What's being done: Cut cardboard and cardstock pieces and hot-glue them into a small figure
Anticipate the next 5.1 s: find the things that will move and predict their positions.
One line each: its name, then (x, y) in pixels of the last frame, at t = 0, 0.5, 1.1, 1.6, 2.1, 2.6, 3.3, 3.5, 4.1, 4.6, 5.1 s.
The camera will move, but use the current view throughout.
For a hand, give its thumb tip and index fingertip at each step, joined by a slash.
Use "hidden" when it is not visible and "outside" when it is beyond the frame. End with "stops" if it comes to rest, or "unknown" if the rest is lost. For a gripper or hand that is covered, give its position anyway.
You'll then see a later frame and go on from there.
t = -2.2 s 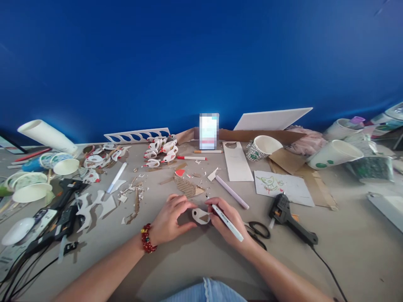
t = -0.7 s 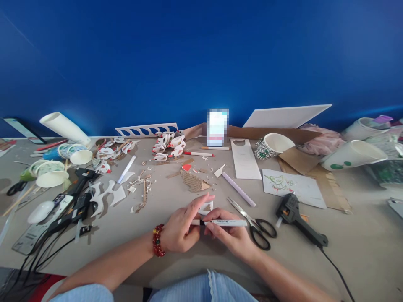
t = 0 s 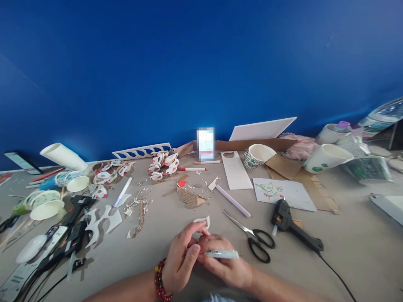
white marker with black tip: (220, 254) (202, 180) (198, 182) stops
corrugated cardboard piece: (190, 198) (190, 198) (190, 198) (190, 198) (190, 198) (190, 198) (196, 201) (197, 202) (186, 195) (143, 189) (148, 191)
left hand: (197, 245)/(204, 223) (194, 182)/(196, 183) (204, 239)/(205, 218) (197, 226)/(201, 215) (200, 228)/(202, 214) (199, 227)/(203, 213) (185, 208)/(198, 193) (189, 209)/(201, 193) (186, 203)/(191, 187) (144, 182)/(147, 177) (145, 187)/(151, 178)
right hand: (201, 256)/(201, 268) (208, 252)/(202, 248) (228, 220)/(223, 223) (222, 226)/(220, 230) (215, 229)/(207, 215) (209, 228)/(205, 221) (209, 229)/(205, 218) (211, 226)/(206, 218) (212, 219)/(209, 214) (212, 222)/(207, 222) (213, 222)/(208, 221)

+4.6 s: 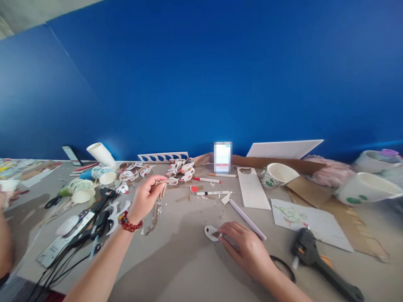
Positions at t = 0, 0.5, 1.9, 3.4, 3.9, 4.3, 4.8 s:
corrugated cardboard piece: (162, 190) (165, 193) (166, 203) stops
thin brown cardboard strip: (155, 218) (155, 218) hidden (211, 224) (204, 209) (205, 207) (206, 202)
black-handled scissors: (280, 266) (280, 266) (280, 266) hidden (267, 262) (258, 248) (226, 233)
left hand: (164, 184)/(166, 180) (163, 189)/(169, 181) (147, 214)/(149, 216) (215, 227)/(216, 232) (205, 215)/(203, 219) (204, 211)/(201, 216) (203, 206)/(200, 212)
right hand: (223, 236)/(217, 234) (224, 235)/(219, 234) (225, 236)/(220, 235) (236, 242)/(235, 245) (281, 279)/(281, 276) (268, 259)/(263, 261) (222, 242)/(235, 246)

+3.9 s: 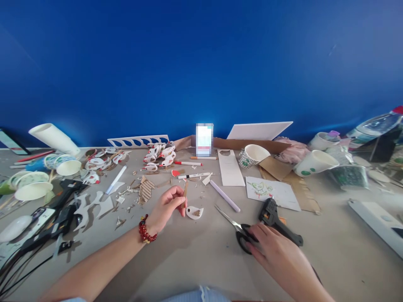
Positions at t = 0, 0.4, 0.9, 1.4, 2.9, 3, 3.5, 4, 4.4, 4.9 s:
thin brown cardboard strip: (185, 191) (185, 190) (186, 185) (195, 190) (190, 196) (189, 194) (193, 200) (198, 218) (199, 215) (199, 212)
black-handled scissors: (240, 229) (234, 220) (207, 211) (206, 213) (212, 209) (212, 210) (217, 215) (204, 200) stops
left hand: (186, 197)/(183, 201) (184, 193)/(182, 198) (183, 189)/(181, 195) (190, 196)/(188, 200) (190, 196)/(191, 197) (189, 196)/(191, 195) (191, 200)/(192, 201) (196, 214)/(202, 214) (198, 211)/(197, 215) (198, 212)/(197, 214)
right hand: (250, 240)/(250, 237) (241, 228)/(237, 229) (202, 219)/(214, 221) (203, 222)/(214, 224) (211, 215)/(221, 218) (215, 215)/(222, 214) (229, 224)/(230, 221) (198, 218)/(201, 217) (200, 213)/(203, 215) (202, 210)/(204, 214)

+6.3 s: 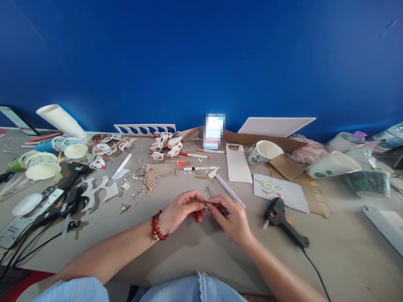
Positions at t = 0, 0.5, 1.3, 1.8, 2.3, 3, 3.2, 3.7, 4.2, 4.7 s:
thin brown cardboard strip: (205, 205) (206, 205) (205, 202) (207, 203) (206, 205) (204, 203) (205, 202) (195, 194) (190, 193) (193, 196)
black hot glue gun: (281, 218) (281, 218) (281, 218) (281, 218) (281, 218) (282, 217) (284, 218) (312, 208) (224, 205) (223, 206)
left hand: (206, 204)/(204, 206) (204, 204)/(203, 207) (206, 201)/(205, 204) (206, 205)/(209, 200) (204, 206)/(204, 210) (202, 202)/(201, 207) (202, 202)/(202, 206) (194, 196)/(193, 197) (190, 193)/(189, 195) (192, 196)/(191, 198)
right hand: (210, 206)/(207, 205) (209, 204)/(208, 206) (214, 209)/(203, 206) (209, 204)/(210, 209) (215, 208)/(214, 208) (283, 225)/(286, 219) (288, 226)/(288, 217) (310, 219)/(285, 207) (213, 209)/(215, 218) (212, 211)/(216, 222)

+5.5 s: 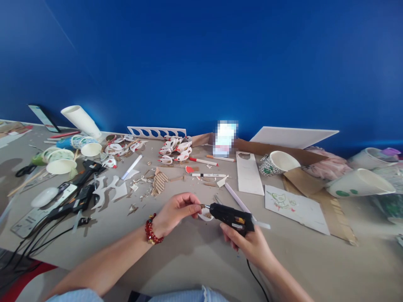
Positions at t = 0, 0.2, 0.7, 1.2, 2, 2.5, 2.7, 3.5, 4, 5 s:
thin brown cardboard strip: (202, 206) (202, 205) (201, 204) (199, 201) (194, 197) (194, 204) (193, 206) (200, 216) (197, 212) (197, 213)
black hot glue gun: (234, 219) (233, 219) (233, 220) (228, 218) (289, 230) stops
left hand: (202, 207)/(200, 208) (202, 206)/(200, 208) (201, 205)/(199, 208) (198, 203)/(195, 203) (194, 199)/(190, 202) (192, 205)/(189, 206) (193, 207)/(190, 209) (200, 217)/(196, 220) (196, 212)/(191, 215) (197, 213)/(193, 217)
right hand: (220, 224)/(227, 237) (221, 224)/(228, 237) (220, 224)/(226, 236) (222, 223)/(224, 224) (295, 242)/(298, 229) (211, 224)/(208, 210) (210, 218)/(209, 210) (211, 211)/(212, 217) stops

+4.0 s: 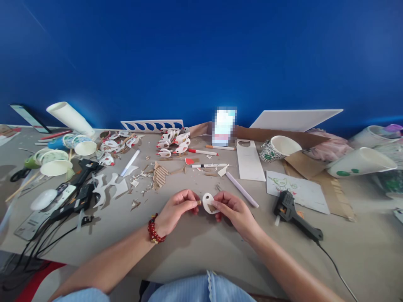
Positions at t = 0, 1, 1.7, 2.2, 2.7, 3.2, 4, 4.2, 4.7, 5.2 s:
left hand: (199, 203)/(194, 206) (200, 204)/(196, 208) (200, 204)/(197, 207) (201, 204)/(198, 207) (202, 204)/(199, 207) (202, 205)/(199, 208) (203, 204)/(199, 208) (201, 205)/(199, 207) (198, 200)/(200, 207) (205, 215)/(203, 191)

